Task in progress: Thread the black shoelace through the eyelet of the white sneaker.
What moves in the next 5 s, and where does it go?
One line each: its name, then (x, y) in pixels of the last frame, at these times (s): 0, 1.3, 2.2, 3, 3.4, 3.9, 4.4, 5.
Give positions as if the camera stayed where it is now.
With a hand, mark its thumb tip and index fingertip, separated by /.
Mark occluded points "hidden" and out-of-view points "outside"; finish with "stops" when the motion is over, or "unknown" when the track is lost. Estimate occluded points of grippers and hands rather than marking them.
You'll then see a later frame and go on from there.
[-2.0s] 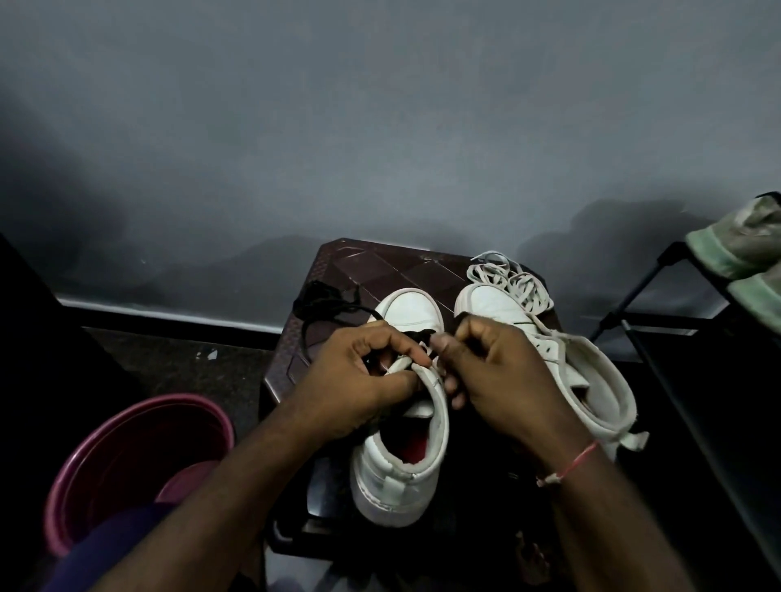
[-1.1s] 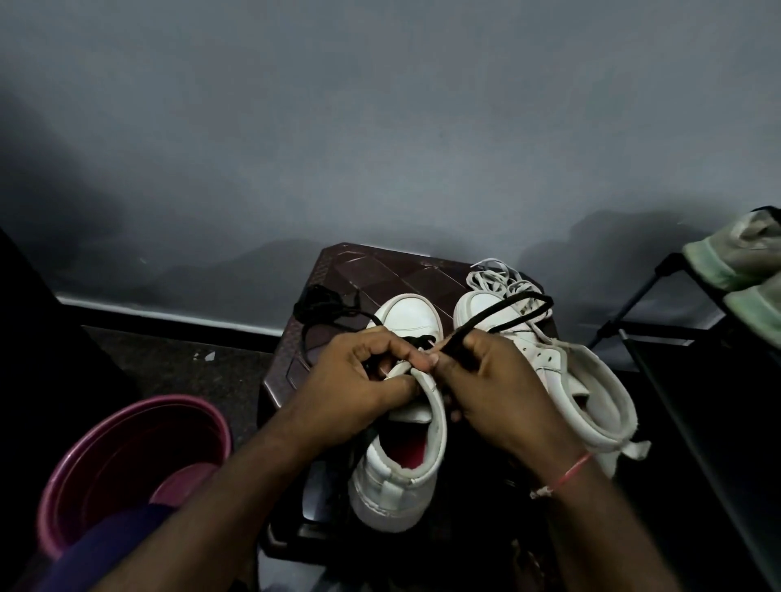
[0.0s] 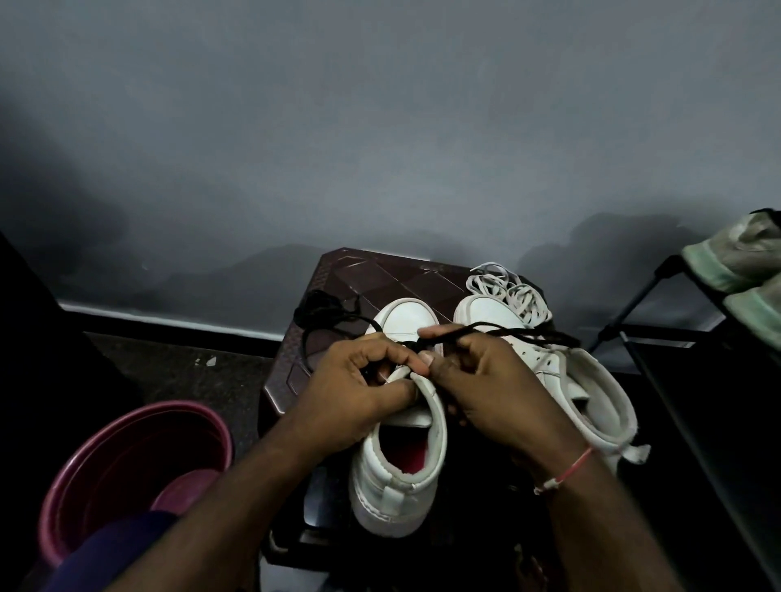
black shoelace: (458, 333) (438, 332) (427, 336) (392, 328) (417, 333) (415, 333) (422, 340) (438, 330)
left hand: (424, 383)/(431, 371) (398, 353)/(401, 339) (428, 357)/(422, 362) (322, 289)/(315, 287) (402, 366)/(390, 334) (392, 353)/(389, 342) (410, 353)/(418, 332) (423, 333)/(415, 338)
right hand: (417, 352)/(412, 336) (414, 355)/(417, 362) (444, 313)/(436, 341) (410, 372)/(436, 304) (406, 378)/(419, 361) (438, 357)/(444, 356) (435, 361)/(446, 371) (447, 356)/(452, 358)

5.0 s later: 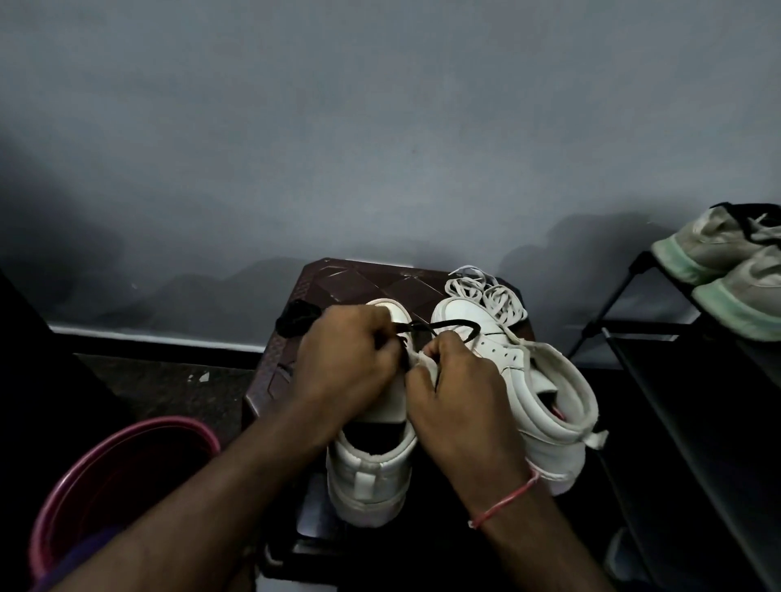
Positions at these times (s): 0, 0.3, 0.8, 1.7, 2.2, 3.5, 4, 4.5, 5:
black shoelace: (409, 332) (399, 336) (397, 338) (369, 341) (360, 340) (399, 332) (398, 340) (383, 333) (380, 337)
left hand: (394, 335)/(387, 340) (391, 342)/(396, 326) (388, 318)/(397, 330) (312, 267)/(340, 297) (316, 251)/(342, 279) (407, 333)/(399, 313) (402, 339)/(397, 346) (368, 289)/(371, 310) (403, 344)/(397, 338)
right hand: (415, 356)/(421, 358) (414, 355)/(416, 357) (408, 362)/(392, 338) (396, 358)/(408, 391) (416, 352)/(418, 372) (398, 357)/(405, 359) (400, 352)/(404, 365) (407, 352)/(399, 325) (407, 353)/(406, 356)

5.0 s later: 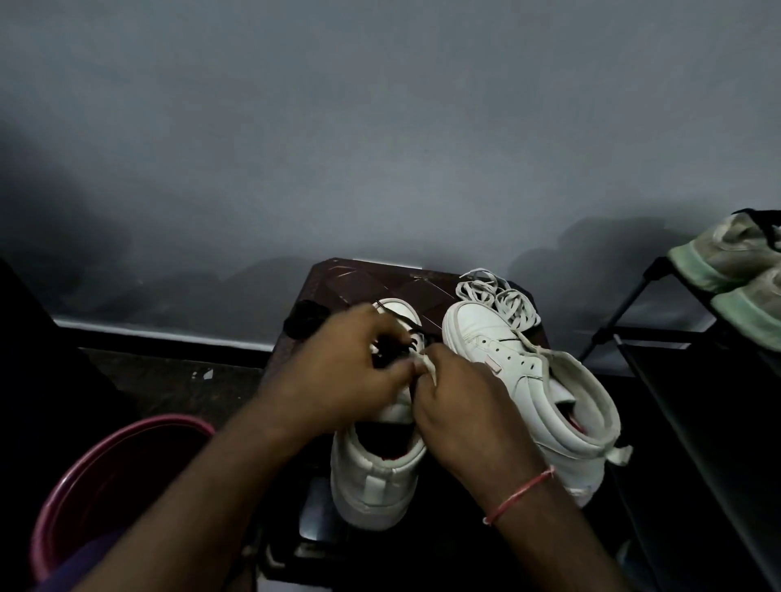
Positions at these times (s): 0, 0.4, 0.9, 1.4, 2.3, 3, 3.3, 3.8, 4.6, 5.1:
black shoelace: (393, 342) (389, 340) (370, 340) (360, 345) (379, 350) (367, 348) (378, 340) (364, 350) stops
left hand: (416, 350)/(411, 343) (404, 338)/(408, 353) (359, 301)/(360, 313) (272, 254)/(279, 283) (342, 368)/(345, 377) (357, 369)/(363, 358) (356, 374)/(369, 368) (356, 373)/(360, 389) (361, 362)/(374, 364) (354, 369)/(366, 365)
right hand: (420, 359)/(419, 361) (414, 361)/(413, 363) (423, 362)/(423, 374) (433, 363)/(436, 377) (429, 378)/(410, 374) (373, 358)/(366, 351) (384, 324)/(398, 337) (364, 357)/(369, 350) (372, 358)/(373, 364) (364, 369)/(349, 358)

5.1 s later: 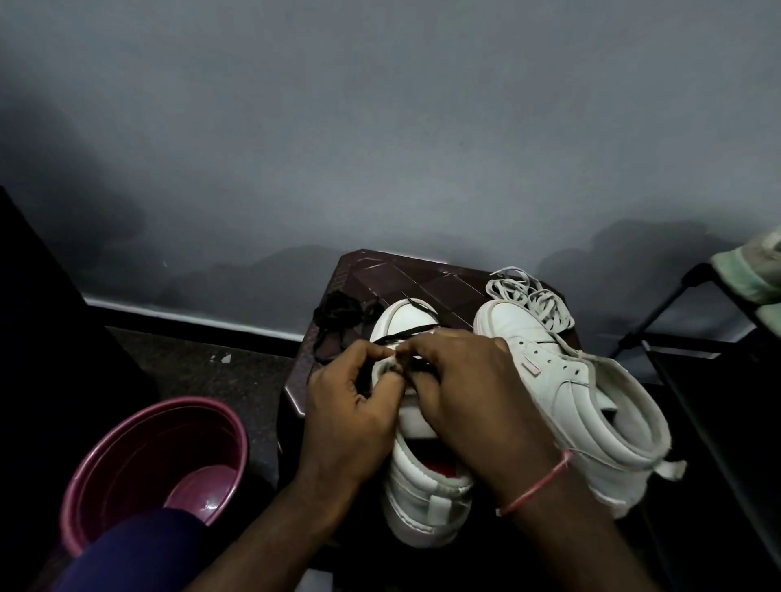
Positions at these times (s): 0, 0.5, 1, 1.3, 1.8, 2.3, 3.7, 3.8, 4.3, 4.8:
black shoelace: (409, 347) (420, 338) (431, 339) (425, 346) (466, 349) (425, 359) (421, 345) (423, 341) (457, 360) (443, 353)
left hand: (398, 365)/(407, 361) (392, 366)/(404, 359) (400, 363)/(405, 362) (405, 367)/(405, 360) (411, 374)/(406, 384) (412, 374)/(409, 376) (408, 378)/(406, 365) (407, 376)/(405, 363) (407, 382)/(409, 370) (410, 380)/(414, 372)
right hand: (406, 366)/(388, 354) (427, 324)/(428, 330) (470, 310)/(470, 316) (415, 363)/(408, 336) (505, 299)/(505, 305) (421, 361)/(412, 351) (410, 351)/(422, 359) (443, 323)/(440, 334) (499, 302)/(521, 331) (449, 355)/(476, 378)

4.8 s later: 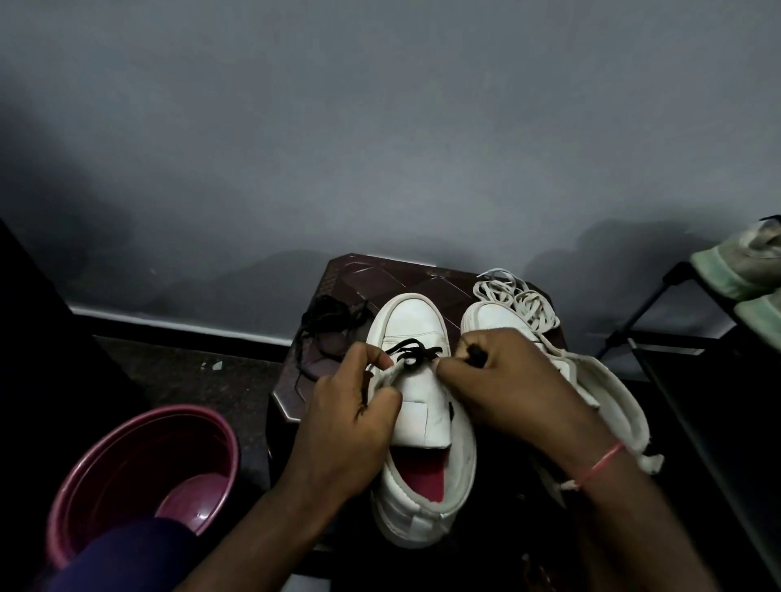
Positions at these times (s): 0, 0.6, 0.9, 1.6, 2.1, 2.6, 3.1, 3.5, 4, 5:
black shoelace: (427, 354) (415, 358) (415, 358) (417, 351) (411, 354) (411, 352) (411, 348) (425, 353) (424, 353) (433, 343)
left hand: (394, 382)/(398, 373) (388, 380)/(399, 375) (386, 368)/(398, 371) (409, 353)/(404, 354) (401, 366)/(404, 362) (403, 366)/(402, 361) (398, 364)/(401, 360) (405, 371)/(409, 367) (406, 379)/(413, 374) (420, 381)/(439, 352)
right hand: (433, 356)/(459, 379) (441, 365)/(434, 348) (432, 380)/(433, 364) (430, 350)/(434, 359) (423, 350)/(439, 357) (421, 347)/(432, 357) (419, 339)/(438, 356) (428, 303)/(443, 327) (432, 342)/(445, 320) (428, 349)/(437, 363)

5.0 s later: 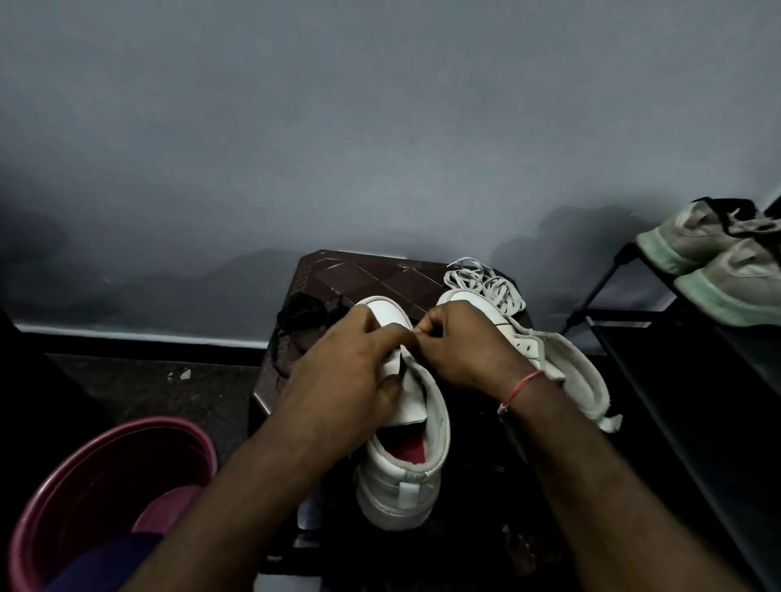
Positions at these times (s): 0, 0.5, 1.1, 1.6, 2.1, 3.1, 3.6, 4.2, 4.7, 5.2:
black shoelace: (411, 332) (418, 311) (411, 301) (410, 305) (427, 325) (444, 317) (441, 317) (420, 316) (412, 319) (398, 327)
left hand: (402, 368)/(419, 339) (417, 395)/(445, 386) (423, 390)/(437, 378) (420, 379)/(429, 373) (426, 380)/(430, 372) (426, 377)/(430, 370) (422, 378)/(427, 369) (419, 375)/(427, 369) (373, 336)/(383, 328) (359, 332)/(359, 342)
right hand: (407, 338)/(416, 351) (428, 288)/(435, 311) (436, 270)/(439, 285) (426, 286)/(430, 304) (440, 290)/(447, 314) (430, 308)/(433, 339) (428, 311)/(427, 326) (420, 320)/(415, 331) (437, 310)/(451, 288) (399, 351)/(397, 306)

